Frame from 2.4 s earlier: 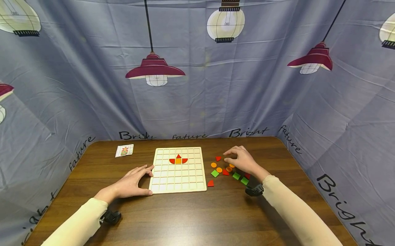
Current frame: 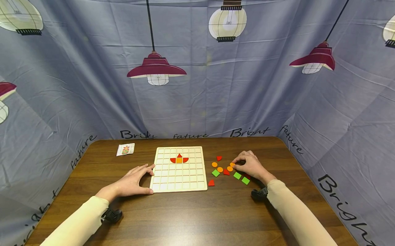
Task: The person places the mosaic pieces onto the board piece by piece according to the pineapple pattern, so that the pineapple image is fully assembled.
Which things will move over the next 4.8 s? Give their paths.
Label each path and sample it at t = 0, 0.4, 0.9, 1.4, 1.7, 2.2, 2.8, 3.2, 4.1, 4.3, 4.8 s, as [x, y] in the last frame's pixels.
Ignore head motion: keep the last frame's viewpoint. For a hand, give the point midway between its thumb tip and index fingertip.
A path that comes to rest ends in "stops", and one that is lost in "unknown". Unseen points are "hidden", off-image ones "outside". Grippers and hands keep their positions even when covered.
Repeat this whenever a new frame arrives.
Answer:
orange round mosaic piece: [233, 165] [232, 162] [207, 159] [186, 163] [180, 166] stops
right hand: [237, 166] [235, 163] [210, 160] [189, 165] [184, 167] [183, 166] [190, 161] [202, 156] [222, 159] stops

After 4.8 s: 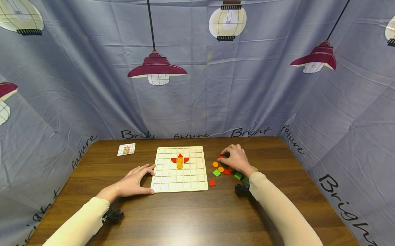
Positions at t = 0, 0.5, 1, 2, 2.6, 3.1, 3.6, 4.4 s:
red quarter-circle mosaic piece: [221, 157] [222, 158] [222, 157] [215, 154] [188, 165] stops
right hand: [224, 158] [225, 158] [226, 159] [218, 155] [192, 166] [190, 166] [191, 166] [209, 157]

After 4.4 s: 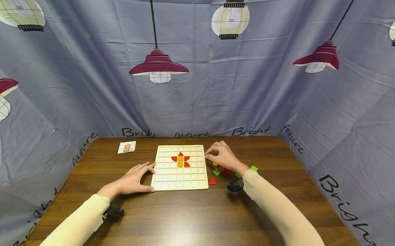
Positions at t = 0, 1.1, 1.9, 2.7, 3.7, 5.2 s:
red quarter-circle mosaic piece: [228, 172] [228, 171] [227, 174] [224, 177] [225, 177] [223, 181]
right hand: [209, 156] [231, 171] [233, 175] [229, 177] [228, 179] [229, 182]

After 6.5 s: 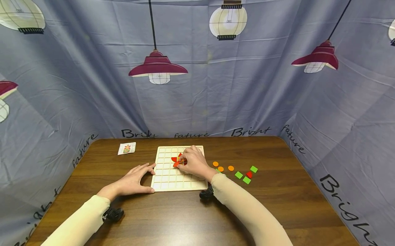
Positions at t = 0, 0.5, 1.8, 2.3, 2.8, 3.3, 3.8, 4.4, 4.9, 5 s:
right hand: [182, 165] [180, 166] [183, 163] [215, 158] [243, 160] [259, 168] stops

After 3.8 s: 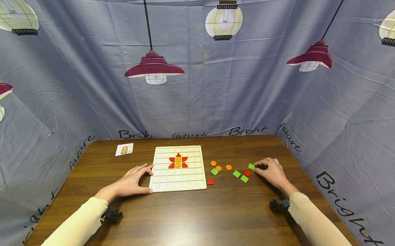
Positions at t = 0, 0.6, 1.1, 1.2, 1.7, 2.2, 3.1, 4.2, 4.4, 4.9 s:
green square mosaic piece: [251, 166] [251, 166] [250, 165] [250, 163] [227, 160] [200, 161] [179, 171] stops
right hand: [258, 168] [258, 168] [257, 167] [256, 166] [232, 162] [205, 163] [185, 171] [201, 161] [211, 160] [229, 165]

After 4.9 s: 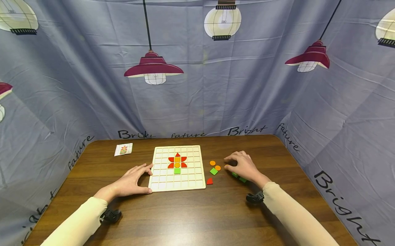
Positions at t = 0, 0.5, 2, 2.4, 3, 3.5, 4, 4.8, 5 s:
orange round mosaic piece: [228, 167] [228, 167] [227, 166] [218, 163] [193, 168] [188, 170] [185, 171] stops
right hand: [228, 164] [231, 168] [231, 169] [222, 165] [197, 170] [192, 172] [189, 172] [193, 170] [193, 170]

